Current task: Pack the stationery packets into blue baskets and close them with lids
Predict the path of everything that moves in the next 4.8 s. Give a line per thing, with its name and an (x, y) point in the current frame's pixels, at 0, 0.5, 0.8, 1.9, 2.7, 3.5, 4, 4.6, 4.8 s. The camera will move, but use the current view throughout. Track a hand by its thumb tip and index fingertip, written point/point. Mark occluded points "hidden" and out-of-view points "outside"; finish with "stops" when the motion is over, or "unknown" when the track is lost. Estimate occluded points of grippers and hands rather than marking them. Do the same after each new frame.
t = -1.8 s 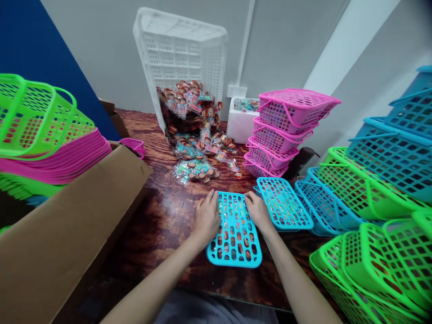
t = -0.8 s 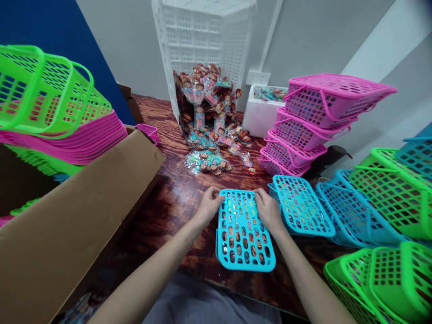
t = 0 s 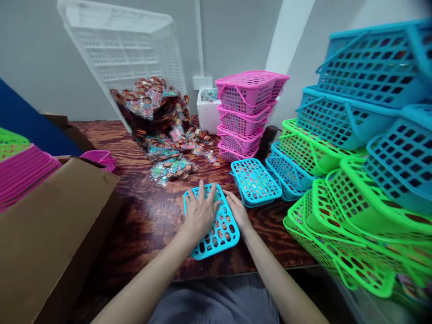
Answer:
blue basket with lid: (211, 221) (213, 222) (214, 222) (213, 220) (213, 222) (210, 221) (204, 218) (200, 214) (200, 211)
left hand: (216, 202)/(214, 188) (223, 205)/(220, 189) (223, 205)/(221, 189) (223, 205)/(216, 189) (224, 204)/(215, 189) (223, 205)/(212, 189) (203, 220)/(198, 203) (197, 233)/(199, 214) (193, 230)/(193, 210)
right hand: (226, 195)/(221, 191) (242, 213)/(232, 203) (232, 209)/(230, 203) (221, 189)/(222, 193) (236, 229)/(241, 242) (232, 215)/(225, 205) (216, 251)/(210, 230) (223, 240)/(206, 230) (225, 232)/(209, 223)

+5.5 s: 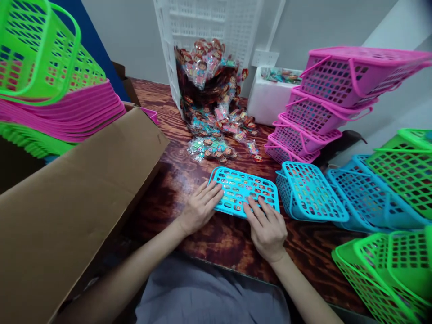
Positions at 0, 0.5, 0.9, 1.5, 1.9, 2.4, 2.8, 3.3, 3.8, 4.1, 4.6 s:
blue basket with lid: (244, 193) (241, 196) (241, 195) (243, 197) (245, 198) (234, 208) (237, 209) (237, 211) (237, 214) (235, 213) (230, 220)
left hand: (216, 205)/(227, 193) (208, 215)/(221, 210) (210, 217)/(222, 210) (208, 202)/(207, 204) (219, 197)/(211, 206) (213, 190)/(206, 187) (226, 177)/(219, 177) (235, 179)/(222, 181) (234, 178)/(221, 181) (227, 179)/(215, 182) (204, 195)/(194, 204)
right hand: (254, 219)/(242, 206) (252, 220)/(243, 202) (229, 219)/(223, 206) (285, 207)/(280, 213) (285, 202)/(283, 213) (275, 231)/(268, 247) (274, 226)/(271, 237) (276, 215)/(270, 219) (278, 204)/(267, 214) (281, 210)/(271, 209) (265, 219)/(265, 230)

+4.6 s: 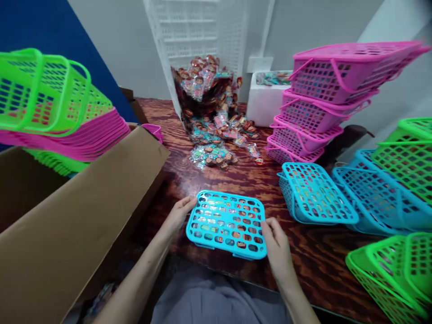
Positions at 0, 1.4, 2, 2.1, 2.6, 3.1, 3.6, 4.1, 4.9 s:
blue basket with lid: (227, 223) (224, 224) (226, 225) (225, 223) (226, 226) (228, 240) (228, 243) (228, 246) (225, 244)
left hand: (201, 200)/(193, 209) (227, 253)/(237, 233) (199, 215)/(204, 214) (198, 215)/(204, 215) (201, 213)/(206, 209) (206, 205)/(207, 200) (218, 191)/(210, 198) (186, 202)/(181, 217) (195, 216)/(192, 219)
right hand: (262, 222)/(264, 233) (253, 259)/(249, 243) (264, 232)/(261, 215) (264, 232)/(261, 215) (253, 201)/(248, 199) (254, 214)/(251, 214) (240, 211)/(244, 220) (219, 199)/(215, 196) (228, 205)/(225, 201)

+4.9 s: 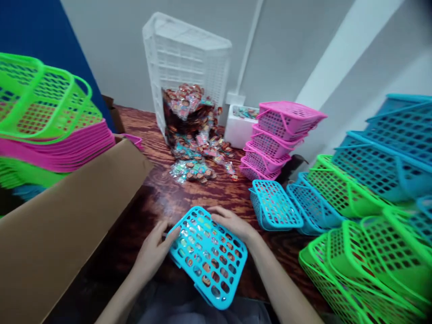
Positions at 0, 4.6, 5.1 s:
single green basket: (42, 101) hidden outside
stack of pink baskets: (64, 150) outside (157, 49)
stack of green and blue baskets: (27, 180) (17, 103) (170, 128)
left hand: (180, 230)/(174, 234) outside (90, 53)/(131, 100)

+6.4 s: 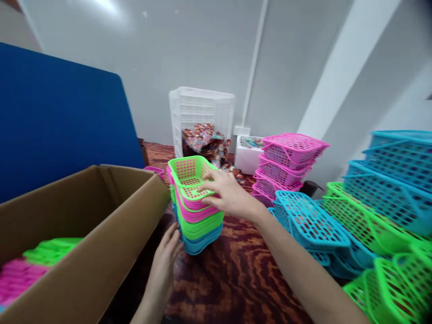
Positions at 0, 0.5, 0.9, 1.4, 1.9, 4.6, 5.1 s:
single green basket: (194, 180) (212, 121) (250, 185) (244, 220) stops
stack of pink baskets: (196, 209) (196, 209) (196, 209) (201, 184) (201, 182) hidden hidden
small bunch of green baskets: hidden hidden hidden hidden hidden (205, 178) (229, 176)
left hand: (179, 232)/(179, 223) (177, 272)/(180, 266) (176, 273)/(177, 253) (203, 208)/(208, 193) (205, 202)/(207, 188) unknown
right hand: (200, 199)/(197, 197) (222, 151)/(225, 149) (239, 198)/(240, 200) (230, 200)/(225, 200) (225, 188)/(219, 195) (223, 196)/(222, 196) (250, 193)/(249, 194)

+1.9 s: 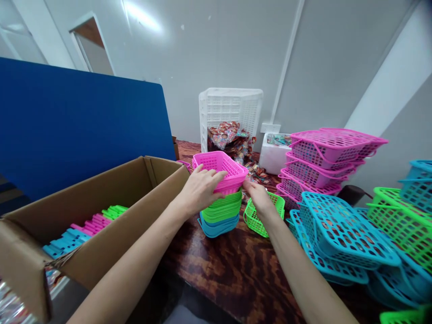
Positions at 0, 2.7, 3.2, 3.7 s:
stack of pink baskets: (220, 172) hidden hidden (161, 160)
small bunch of green baskets: hidden (224, 169) (246, 169) (270, 177)
right hand: (241, 179)/(236, 186) (238, 186)/(238, 187) (266, 186)/(265, 187) (282, 196)/(280, 192)

